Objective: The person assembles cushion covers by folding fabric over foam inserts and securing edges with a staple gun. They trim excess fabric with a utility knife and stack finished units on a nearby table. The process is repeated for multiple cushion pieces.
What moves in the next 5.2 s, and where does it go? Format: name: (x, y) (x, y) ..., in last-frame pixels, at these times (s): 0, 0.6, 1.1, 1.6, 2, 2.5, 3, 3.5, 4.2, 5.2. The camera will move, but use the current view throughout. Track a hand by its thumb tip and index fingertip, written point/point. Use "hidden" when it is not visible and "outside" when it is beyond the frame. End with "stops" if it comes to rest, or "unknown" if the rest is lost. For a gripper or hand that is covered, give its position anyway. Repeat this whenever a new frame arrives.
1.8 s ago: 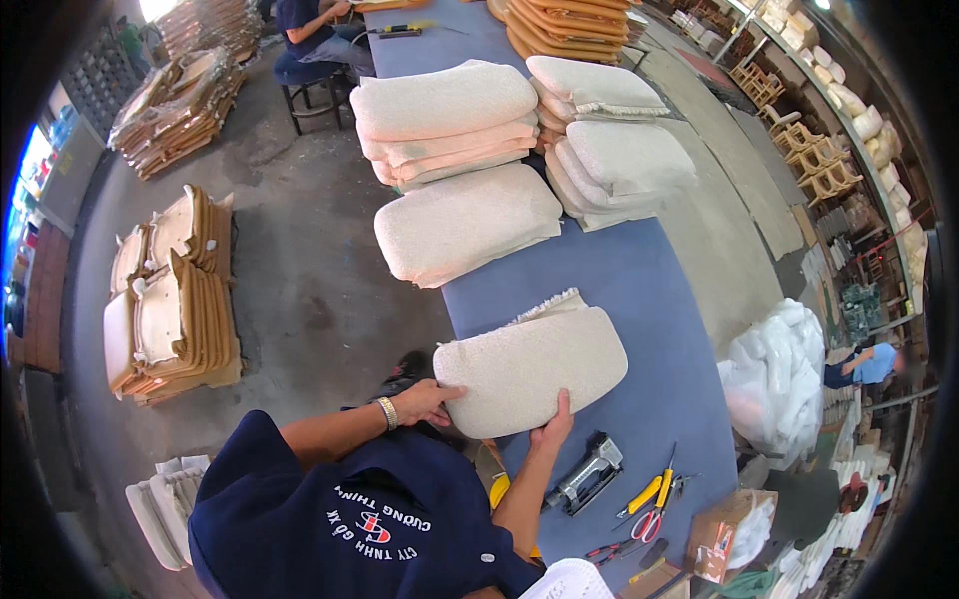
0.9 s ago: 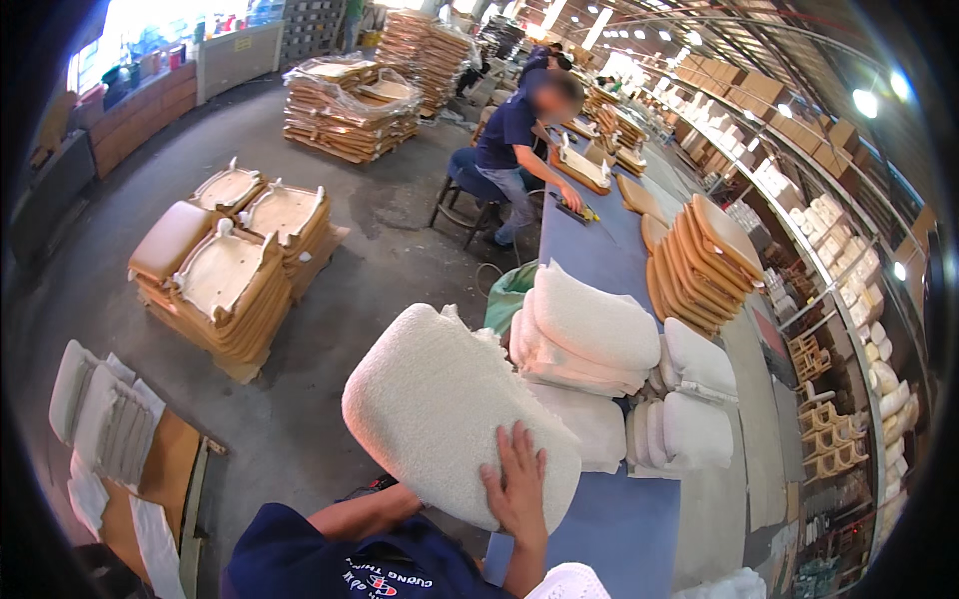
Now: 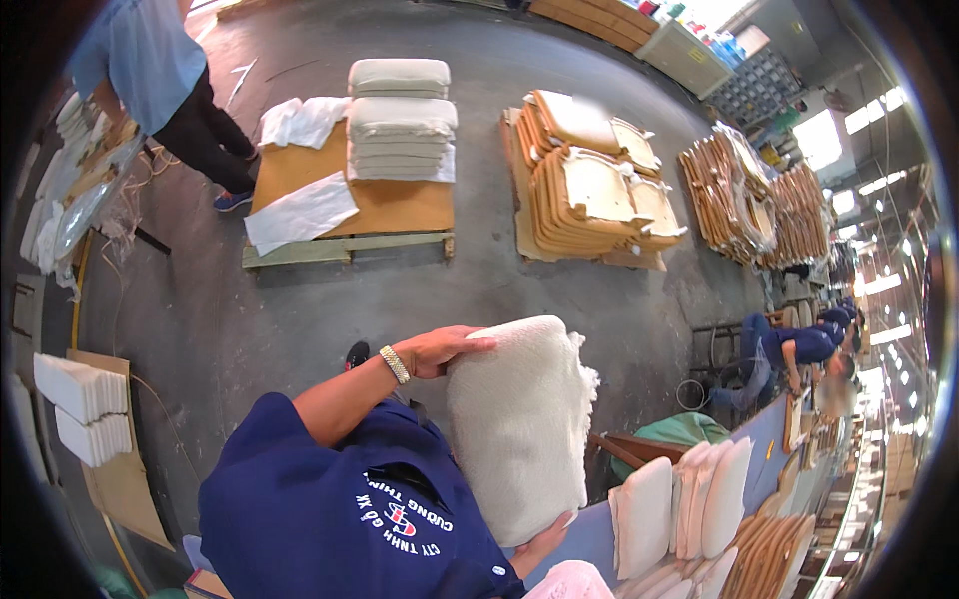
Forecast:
beige fabric-covered cushion with frayed edge: (517, 427) (413, 302) (438, 208) (423, 141) (409, 101) (432, 109) stops
beige cushion with loose open cover: (644, 514) (644, 514) (644, 514) (644, 514) (644, 514) (644, 514) (644, 514) (644, 514) (644, 514) (658, 576)
left hand: (496, 337)/(504, 345) (336, 243)/(340, 254) (355, 177)/(355, 187) (354, 140)/(349, 151) (348, 110)/(344, 118) (464, 115)/(471, 115) (581, 174)/(593, 172) (549, 294)/(550, 292) (605, 404)/(625, 422) (691, 564)/(705, 569)
right hand: (569, 511)/(562, 504) (491, 344)/(508, 357) (508, 236)/(517, 258) (493, 148)/(498, 159) (467, 110)/(475, 117) (454, 225)/(457, 231) (442, 363)/(442, 365) (401, 356)/(399, 359) (459, 485)/(457, 483) outside

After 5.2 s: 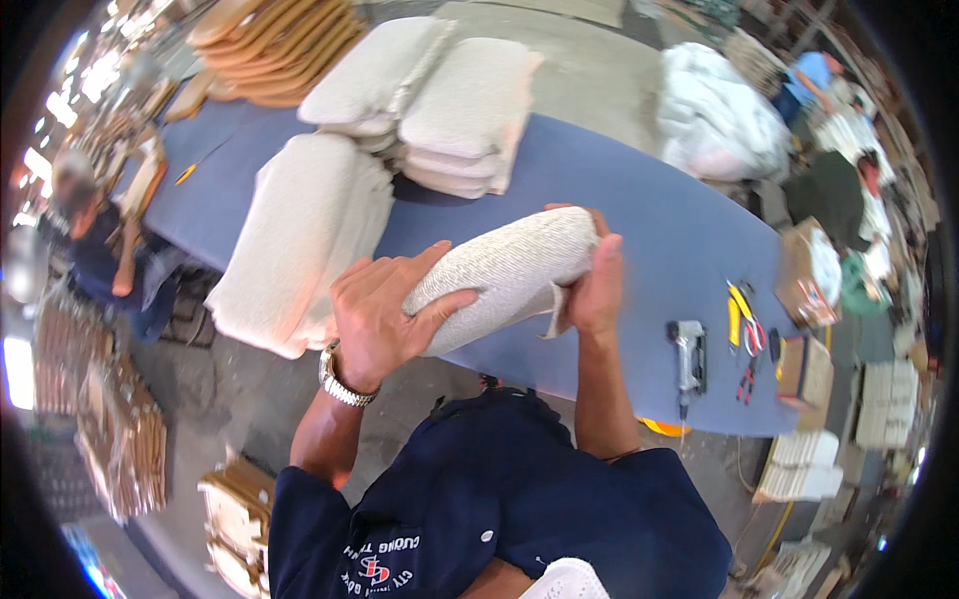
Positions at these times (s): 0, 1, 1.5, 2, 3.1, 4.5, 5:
beige cushion with loose open cover: (502, 273) (641, 310) (585, 285) (546, 306) (568, 290) (644, 238) (622, 286)
left hand: (468, 300)/(442, 248) (552, 331)/(543, 299) (554, 323)/(525, 287) (626, 264)/(607, 245) (535, 320)/(516, 290) (672, 201)/(653, 177) (645, 208)/(628, 212)
right hand: (615, 232)/(554, 213) (758, 264)/(730, 263) (669, 210)/(654, 223) (632, 219)/(617, 233) (642, 225)/(623, 235) (708, 231)/(681, 216) (637, 286)/(641, 233)

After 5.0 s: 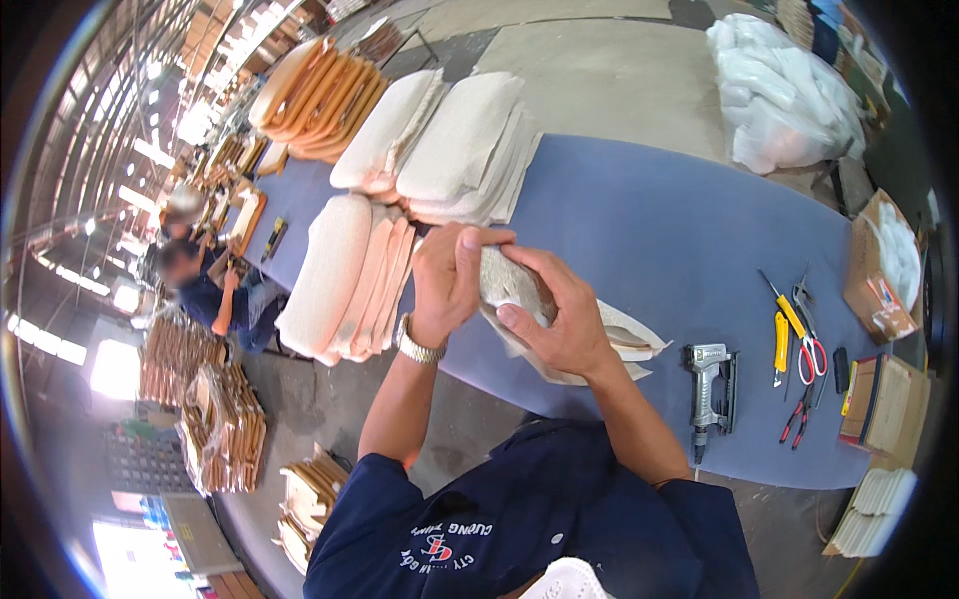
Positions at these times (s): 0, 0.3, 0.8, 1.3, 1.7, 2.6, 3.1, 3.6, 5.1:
beige cushion with loose open cover: (532, 307) (502, 319) (498, 303) (516, 307) (567, 282) (599, 281) (637, 274) (631, 266) (586, 263)
left hand: (474, 229)/(499, 232) (418, 234)/(466, 254) (400, 246)/(418, 211) (504, 299)/(459, 198) (582, 275)/(540, 232) (571, 215)/(582, 210) (635, 220)/(628, 191) (633, 180)/(604, 138) (545, 164)/(561, 137)
right hand: (502, 307)/(514, 251) (496, 326)/(490, 273) (489, 367)/(489, 359) (552, 222)/(531, 203) (592, 145)/(571, 173) (614, 159)/(599, 171) (643, 148)/(607, 152) (640, 134)/(601, 125) (580, 261)/(602, 178)

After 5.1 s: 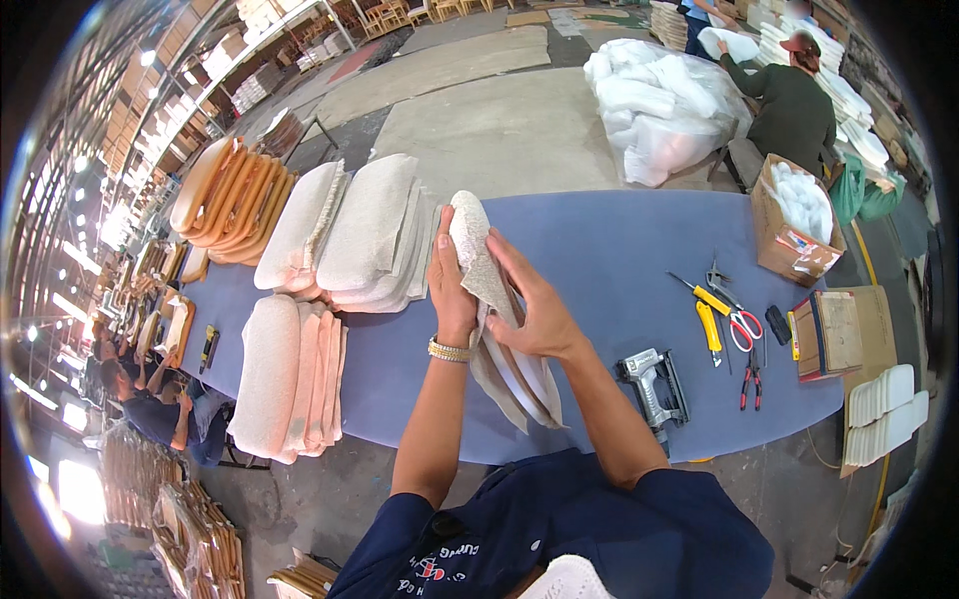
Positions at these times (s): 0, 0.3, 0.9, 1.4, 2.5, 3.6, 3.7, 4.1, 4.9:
beige cushion with loose open cover: (498, 314) (498, 317) (511, 352) (537, 392) (557, 355) (535, 290) (523, 262) (542, 275) (536, 390)
left hand: (443, 236)/(454, 208) (465, 279)/(463, 249) (467, 320)/(469, 338) (553, 298)/(544, 273) (556, 265)/(558, 267) (550, 170)/(554, 190) (553, 179)/(551, 179) (504, 318)/(488, 286) (516, 425)/(486, 405)
right hand: (492, 315)/(495, 236) (504, 275)/(506, 247) (540, 237)/(540, 232) (572, 290)/(572, 293) (568, 291)/(570, 277) (534, 253)/(556, 206) (542, 266)/(548, 209) (605, 276)/(594, 225) (578, 294)/(568, 319)

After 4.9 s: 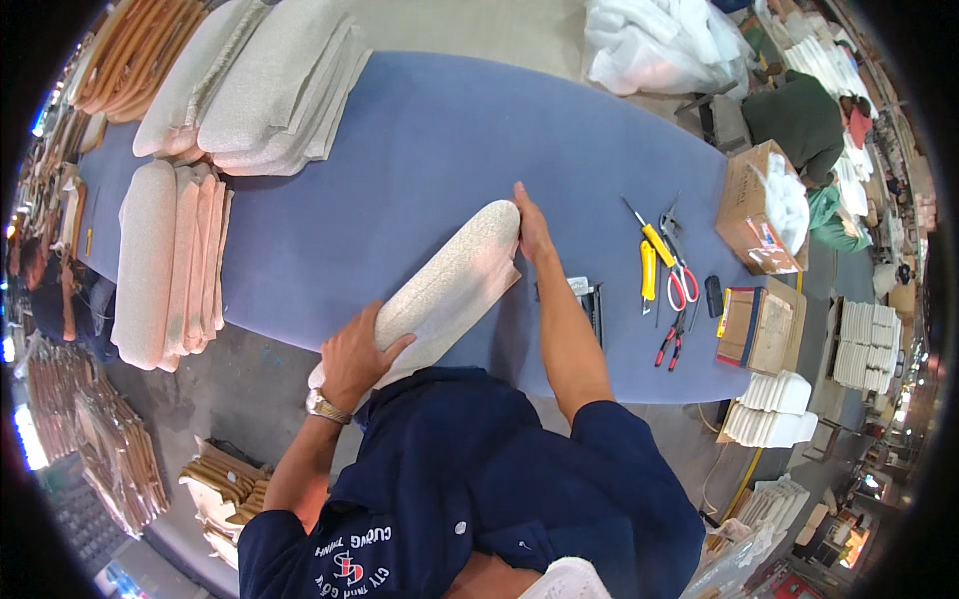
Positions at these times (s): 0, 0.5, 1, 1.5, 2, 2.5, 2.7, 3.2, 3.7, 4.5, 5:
beige cushion with loose open cover: (442, 292) (449, 295) (451, 299) (441, 310) (461, 307) (398, 371) (409, 378) (507, 293) (502, 264) (413, 222) (385, 245)
left hand: (416, 337)/(383, 306) (434, 320)/(401, 306) (413, 357)/(398, 304) (398, 381)/(387, 341) (405, 387)/(399, 343) (377, 417)/(372, 342) (400, 441)/(397, 347) (566, 233)/(583, 194) (478, 101)/(495, 157) (366, 133)/(389, 123) (385, 107)/(399, 132)
right hand: (512, 186)/(492, 210) (480, 190)/(475, 195) (472, 219)/(467, 227) (451, 284)/(461, 255) (408, 354)/(419, 329) (459, 316)/(448, 286) (525, 287)/(479, 251) (588, 196)/(539, 189) (590, 279)/(545, 236) (384, 209)/(438, 162) (380, 211)/(439, 174)

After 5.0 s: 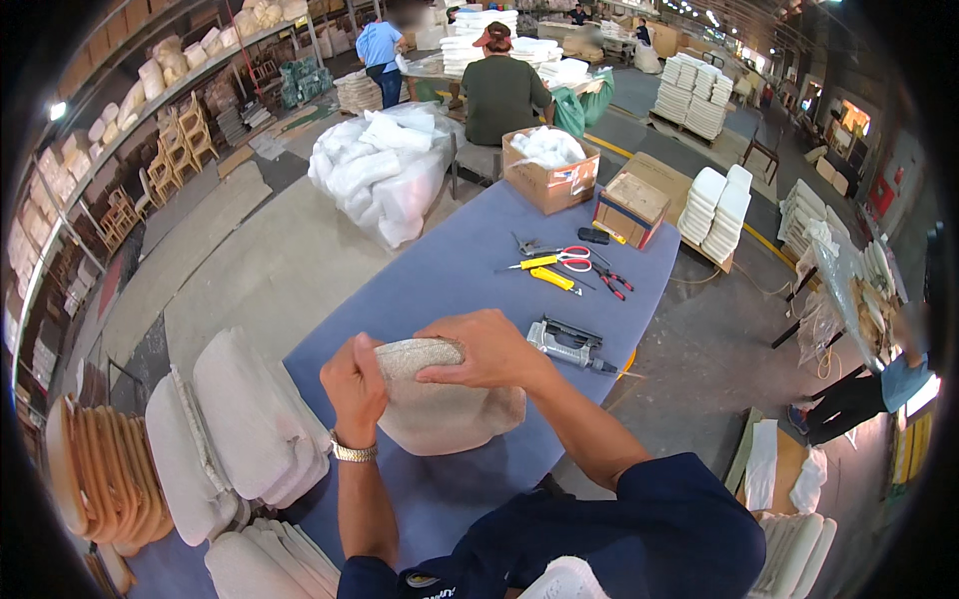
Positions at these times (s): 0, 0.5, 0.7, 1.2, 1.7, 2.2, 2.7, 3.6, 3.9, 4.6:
beige cushion with loose open cover: (439, 395) (432, 380) (435, 392) (417, 414) (411, 420) (422, 408) (414, 359) (501, 384) (499, 390) (480, 363)
left hand: (371, 336)/(383, 349) (361, 322)/(381, 330) (372, 337)/(379, 360) (464, 340)/(451, 363) (345, 336)/(390, 355) (323, 324)/(370, 345) (448, 441)/(400, 416) (528, 389)/(468, 375) (477, 328)/(441, 317) (439, 301)/(455, 297)
right hand: (421, 378)/(422, 342) (431, 352)/(431, 311) (480, 335)/(445, 300) (526, 339)/(466, 265) (436, 400)/(412, 357) (411, 366)/(393, 333) (429, 323)/(423, 308) (454, 301)/(448, 292) (456, 298)/(457, 300) (456, 295)/(459, 296)

